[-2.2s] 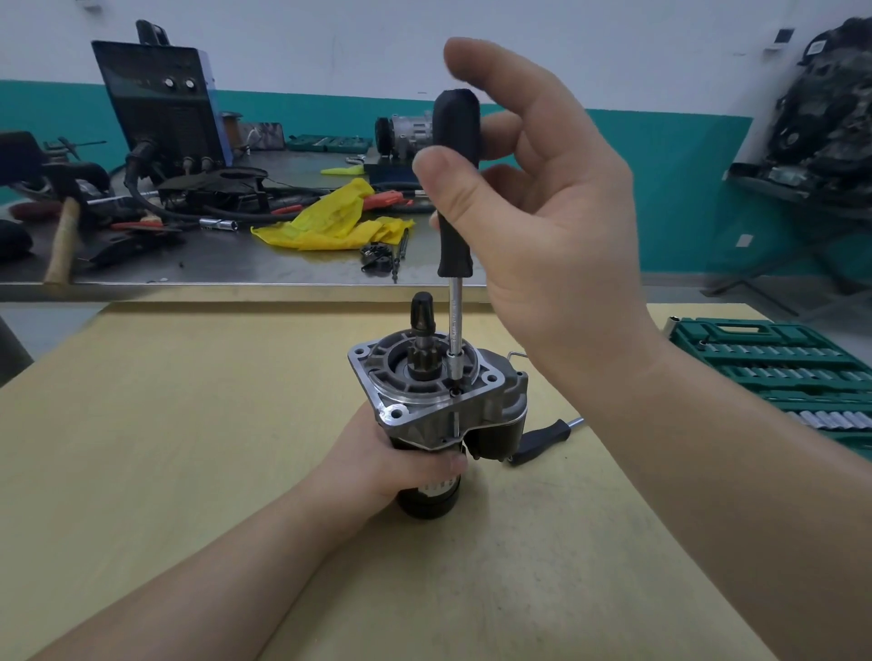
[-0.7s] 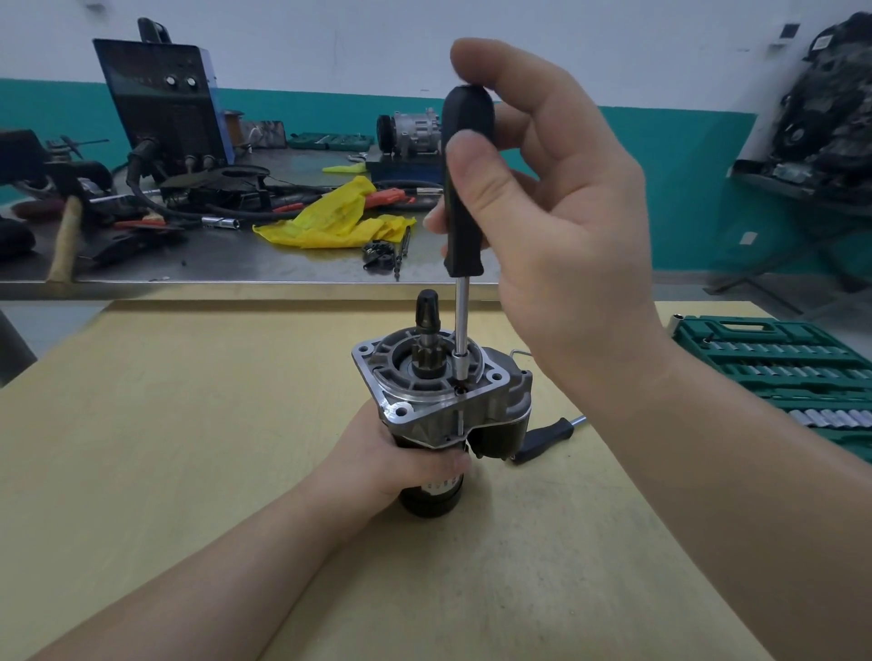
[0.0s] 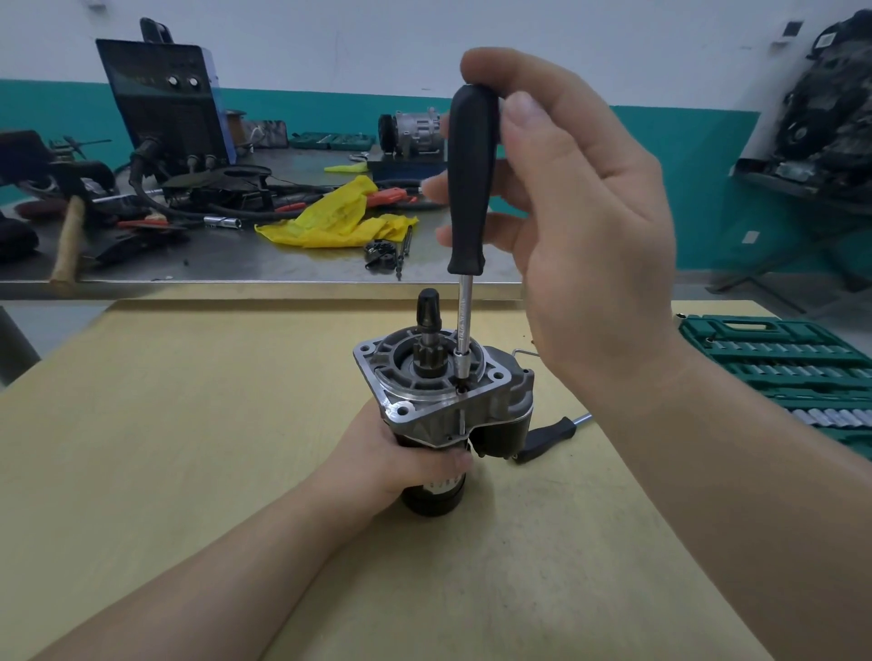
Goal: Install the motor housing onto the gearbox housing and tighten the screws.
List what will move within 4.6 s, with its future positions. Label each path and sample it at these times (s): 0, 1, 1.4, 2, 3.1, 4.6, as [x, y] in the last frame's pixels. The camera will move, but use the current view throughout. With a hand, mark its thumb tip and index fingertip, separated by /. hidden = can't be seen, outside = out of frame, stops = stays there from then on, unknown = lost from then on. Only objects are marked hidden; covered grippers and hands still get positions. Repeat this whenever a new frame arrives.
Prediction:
black-handled bit screwdriver: [467, 249] [469, 252] [466, 251] [465, 253] [466, 254] [488, 257]
right hand: [501, 135]/[470, 93] [499, 141]/[463, 96] [494, 142]/[466, 98] [473, 155]/[468, 83] [481, 148]/[457, 98] [421, 84]/[484, 168]

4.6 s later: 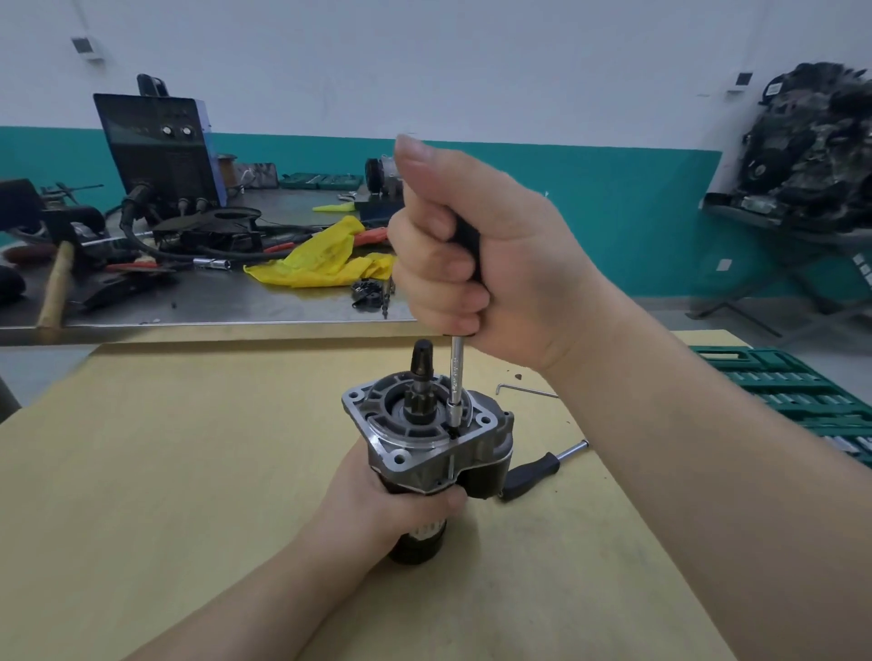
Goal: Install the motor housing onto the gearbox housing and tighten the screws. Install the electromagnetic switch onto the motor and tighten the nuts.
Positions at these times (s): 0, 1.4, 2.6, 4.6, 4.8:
starter motor: [425, 450] [433, 455] [416, 447] [440, 422] [423, 438]
black-handled bit screwdriver: [461, 313] [476, 334] [485, 304] [468, 519] [468, 519]
left hand: [463, 499]/[447, 424] [456, 511]/[458, 442] [464, 491]/[417, 422] [418, 399]/[424, 450] [359, 352]/[397, 351]
right hand: [395, 165]/[453, 236] [457, 178]/[485, 237] [456, 151]/[492, 204] [460, 438]/[486, 374] [429, 441]/[452, 395]

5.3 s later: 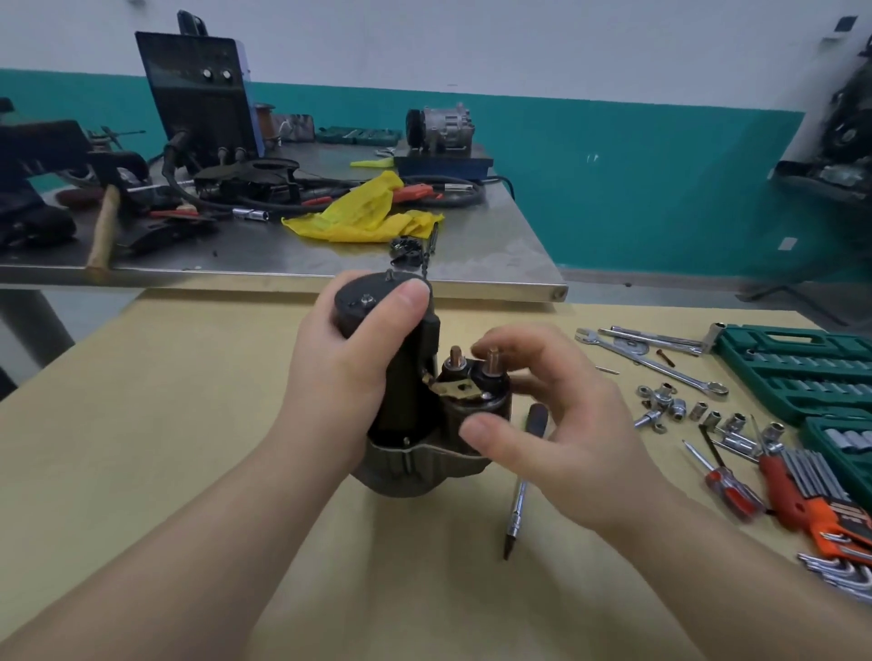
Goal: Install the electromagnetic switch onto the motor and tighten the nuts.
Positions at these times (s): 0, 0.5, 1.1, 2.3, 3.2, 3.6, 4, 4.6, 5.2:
starter motor: [416, 393] [422, 389] [424, 389] [421, 388] [443, 391] stops
metal hex nut: [643, 391] hidden hidden hidden hidden hidden hidden [476, 349] [478, 353]
left hand: [422, 292]/[410, 287] [437, 296]/[413, 269] [461, 340]/[409, 265] [457, 348]/[397, 262] [484, 364]/[420, 264] [487, 367]/[421, 262] [480, 368]/[418, 263] [481, 383]/[417, 266] [480, 380]/[417, 263]
right hand: [466, 419]/[476, 351] [501, 344]/[492, 339] [471, 352]/[470, 359] [456, 366]/[475, 360] [629, 332]/[603, 323] [640, 397]/[651, 392] [594, 299]/[588, 307] [484, 353]/[480, 351] [475, 324]/[499, 356]

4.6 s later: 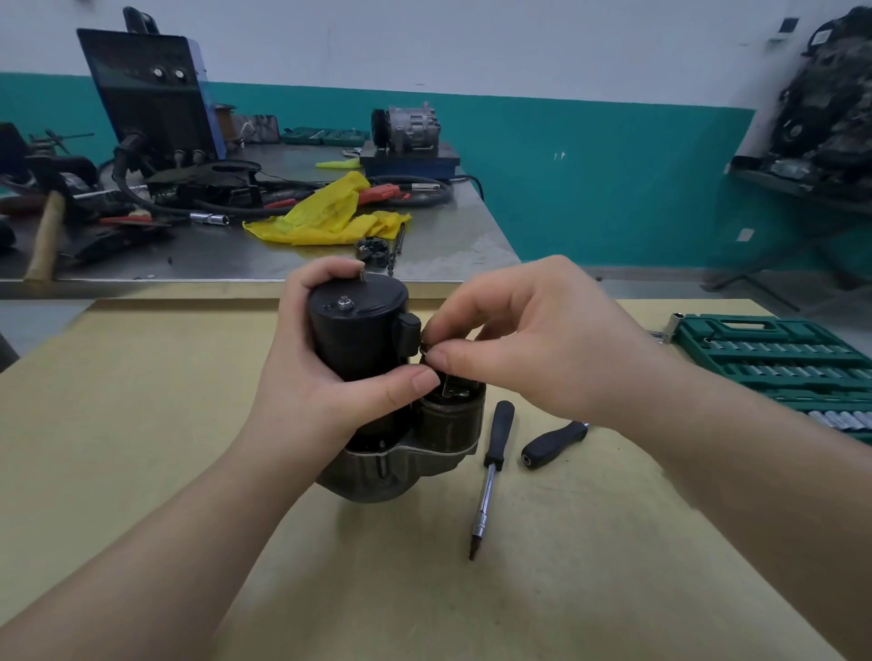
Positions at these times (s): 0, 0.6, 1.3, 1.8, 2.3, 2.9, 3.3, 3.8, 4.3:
metal hex nut: [426, 350] [431, 354] [429, 349] [434, 355] [430, 352] [494, 377] [531, 390] [570, 405] [570, 405]
right hand: [436, 354]/[430, 352] [427, 325]/[454, 356] [446, 283]/[427, 295] [451, 292]/[449, 309] [425, 346]/[419, 352] [425, 325]/[416, 332] [519, 330]/[519, 337] [623, 400]/[633, 409] [628, 407]/[638, 416]

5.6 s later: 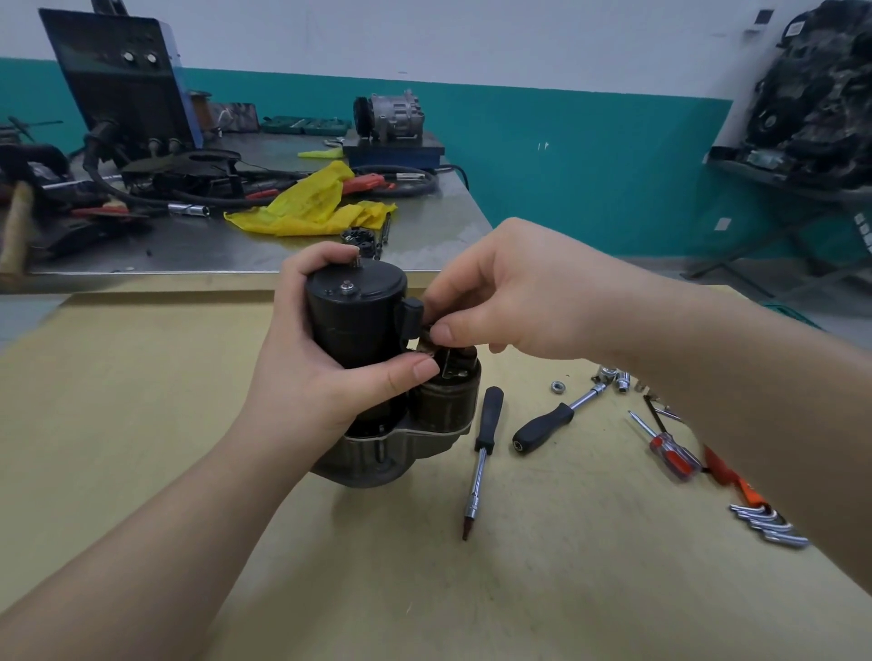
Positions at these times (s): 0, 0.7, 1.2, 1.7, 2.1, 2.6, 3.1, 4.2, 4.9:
right hand: [431, 326]/[415, 330] [423, 330]/[417, 339] [422, 327]/[429, 335] [431, 326]/[415, 331] [421, 325]/[421, 333] [414, 322]/[422, 309] [428, 229]/[417, 277] [421, 244]/[411, 281] [417, 253]/[414, 290]

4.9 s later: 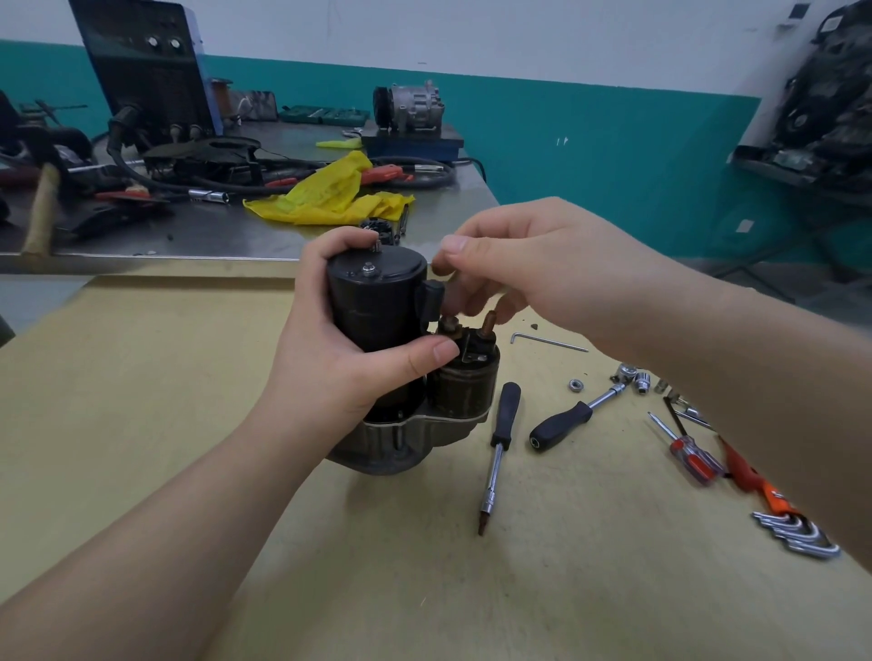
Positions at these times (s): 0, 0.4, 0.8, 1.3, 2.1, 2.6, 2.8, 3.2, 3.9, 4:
left hand: [454, 353]/[380, 237] [451, 350]/[378, 235] [452, 352]/[376, 235] [451, 349]/[377, 235] [455, 351]/[378, 237] [455, 354]/[379, 233] [459, 359]/[382, 236] [459, 358]/[382, 235] [439, 345]/[363, 235] [434, 341]/[361, 233]
right hand: [444, 243]/[439, 280] [440, 248]/[444, 287] [444, 265]/[437, 285] [434, 307]/[461, 321] [438, 306]/[465, 321] [440, 293]/[457, 316] [450, 305]/[445, 321] [448, 307]/[441, 319] [450, 359]/[447, 304] [430, 392]/[435, 330]

